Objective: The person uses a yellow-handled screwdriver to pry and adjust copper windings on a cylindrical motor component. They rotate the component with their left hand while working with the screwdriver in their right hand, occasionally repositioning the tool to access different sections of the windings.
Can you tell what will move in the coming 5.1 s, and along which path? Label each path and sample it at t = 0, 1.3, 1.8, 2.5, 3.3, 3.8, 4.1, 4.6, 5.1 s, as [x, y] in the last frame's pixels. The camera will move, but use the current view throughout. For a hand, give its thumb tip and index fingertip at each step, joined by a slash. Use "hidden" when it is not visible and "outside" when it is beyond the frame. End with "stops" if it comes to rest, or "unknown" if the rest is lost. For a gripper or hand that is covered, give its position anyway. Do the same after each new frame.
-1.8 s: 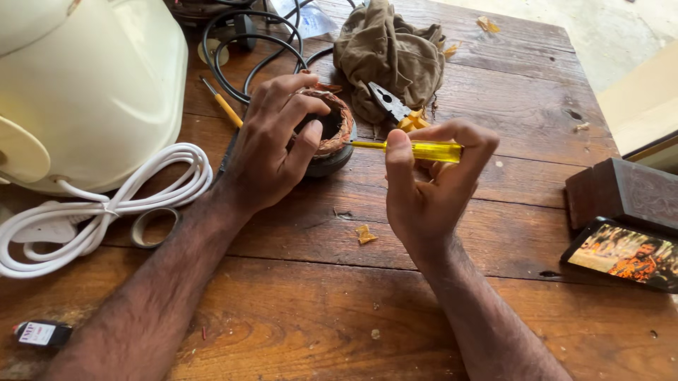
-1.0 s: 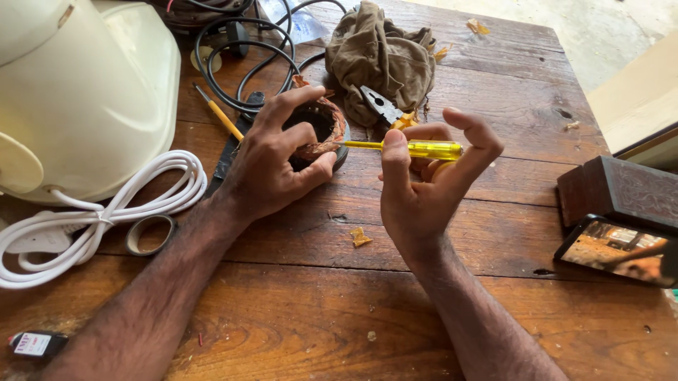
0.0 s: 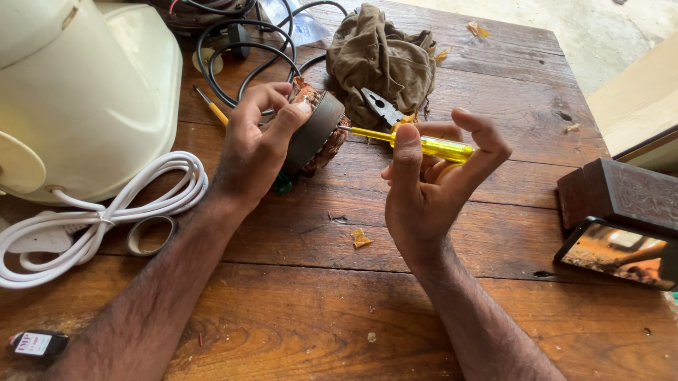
translucent yellow-handled screwdriver: [407, 142] [371, 158] [371, 157] [369, 155] [365, 154] [366, 154] [362, 156] [358, 152] [354, 153]
left hand: [299, 109]/[294, 116] [308, 129]/[307, 104] [304, 125]/[308, 96] [301, 120]/[305, 91] [305, 121]/[307, 87] [297, 119]/[307, 87] stops
right hand: [408, 132]/[453, 123] [357, 160]/[398, 150] [358, 158]/[398, 149] [358, 157]/[397, 149] [352, 156]/[385, 145] [351, 162]/[379, 150] [347, 161]/[372, 153] [348, 156]/[368, 150] [342, 157]/[362, 151]

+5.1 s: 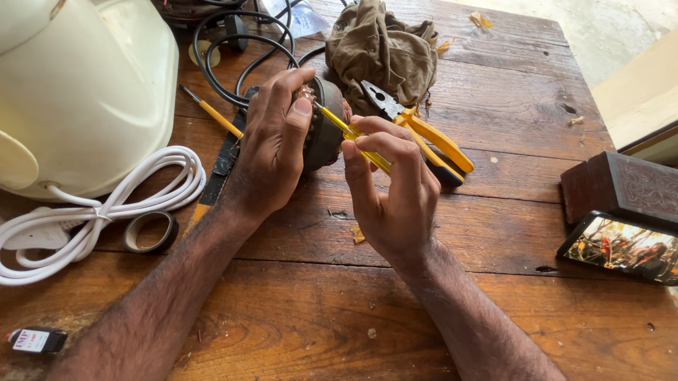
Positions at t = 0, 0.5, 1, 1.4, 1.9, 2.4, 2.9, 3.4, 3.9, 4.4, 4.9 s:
cylindrical motor stator with copper windings: [319, 123] [320, 123] [321, 123] [321, 122] [325, 119] [317, 120] [287, 106] [296, 109] [311, 114] [308, 113] [310, 121]
translucent yellow-handled screwdriver: [358, 142] [359, 141] [362, 139] [362, 139] [366, 135] [362, 138] [327, 126] [337, 132] [353, 139] [349, 145] [371, 142]
left hand: [298, 103]/[308, 73] [301, 103]/[309, 73] [303, 101]/[311, 71] [303, 103]/[311, 73] [305, 99]/[313, 68] [299, 102]/[305, 69] [316, 135]/[281, 52] [324, 138]/[294, 59] [335, 140]/[306, 66] [341, 146]/[302, 67] [325, 152]/[307, 65]
right hand: [345, 147]/[366, 140] [347, 149]/[369, 140] [350, 147]/[371, 138] [351, 148]/[372, 138] [354, 145]/[375, 136] [352, 142]/[379, 132] [322, 138]/[348, 127] [324, 140]/[350, 128] [342, 141]/[375, 129] [337, 140]/[377, 131] [361, 140]/[404, 136]

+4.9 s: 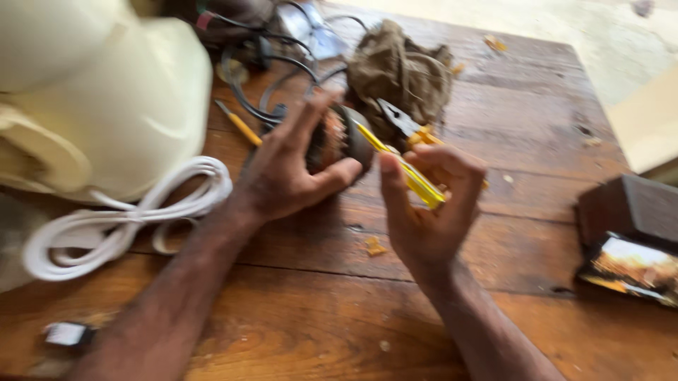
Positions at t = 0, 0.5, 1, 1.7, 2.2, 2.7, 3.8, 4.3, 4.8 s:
cylindrical motor stator with copper windings: [339, 142] [334, 131] [337, 119] [306, 109] [314, 111] [321, 110] [335, 113] [340, 121] [342, 121]
translucent yellow-handled screwdriver: [397, 164] [401, 152] [422, 147] [369, 156] [372, 155] [396, 151] [404, 151] [400, 167] [400, 167]
left hand: [352, 171]/[338, 92] [357, 171]/[330, 90] [360, 159]/[322, 93] [316, 134]/[304, 70] [314, 116]/[310, 69] [319, 117]/[316, 70] [330, 118]/[329, 69] [350, 154]/[335, 79] [352, 158]/[335, 81]
right hand: [388, 162]/[428, 160] [393, 153]/[434, 152] [410, 143]/[428, 152] [368, 136]/[384, 149] [384, 129]/[391, 151] [401, 122]/[403, 151] [406, 126]/[409, 151] [396, 144]/[406, 164] [395, 148]/[404, 156]

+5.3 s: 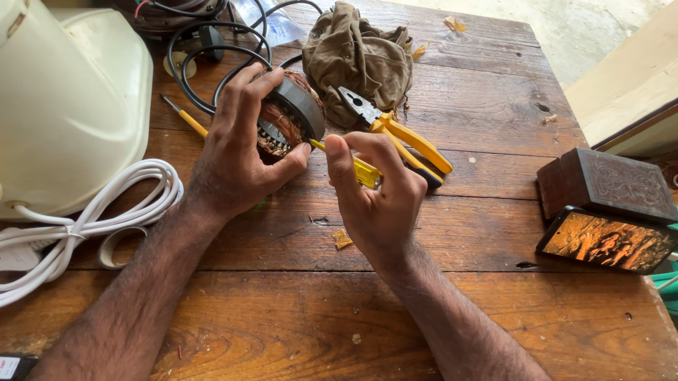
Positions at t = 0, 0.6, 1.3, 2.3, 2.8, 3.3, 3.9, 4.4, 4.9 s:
translucent yellow-handled screwdriver: [343, 161] [343, 161] [340, 163] [344, 156] [333, 146] [330, 149] [329, 150] stops
right hand: [331, 146]/[339, 144] [329, 147]/[337, 144] [328, 147]/[337, 143] [333, 144]/[342, 142] [316, 149]/[337, 141] [315, 151]/[334, 144] [314, 152]/[333, 145] stops

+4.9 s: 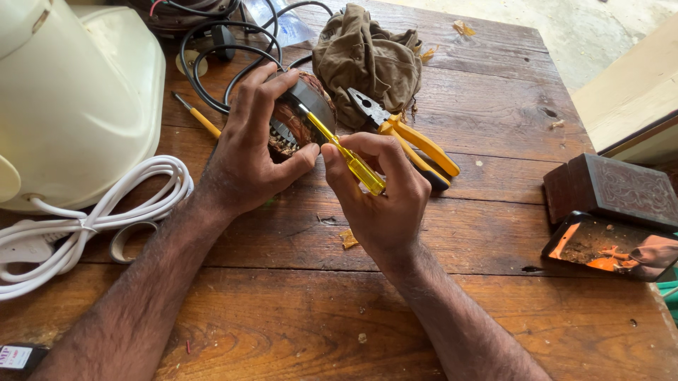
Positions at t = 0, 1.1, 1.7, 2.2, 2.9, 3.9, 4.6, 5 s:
cylindrical motor stator with copper windings: [299, 114] [298, 115] [298, 114] [299, 116] [299, 113] [297, 114] [306, 130] [305, 130]
left hand: [310, 152]/[292, 74] [310, 151]/[290, 75] [311, 151]/[291, 72] [313, 152]/[292, 74] [311, 152]/[293, 73] [311, 152]/[290, 74] [310, 163]/[303, 86] [309, 159]/[297, 85]
right hand: [327, 152]/[345, 143] [326, 153]/[344, 144] [327, 151]/[345, 143] [330, 152]/[345, 144] [331, 147]/[350, 137] [330, 147]/[351, 137] [339, 145]/[360, 136] [332, 151]/[352, 140]

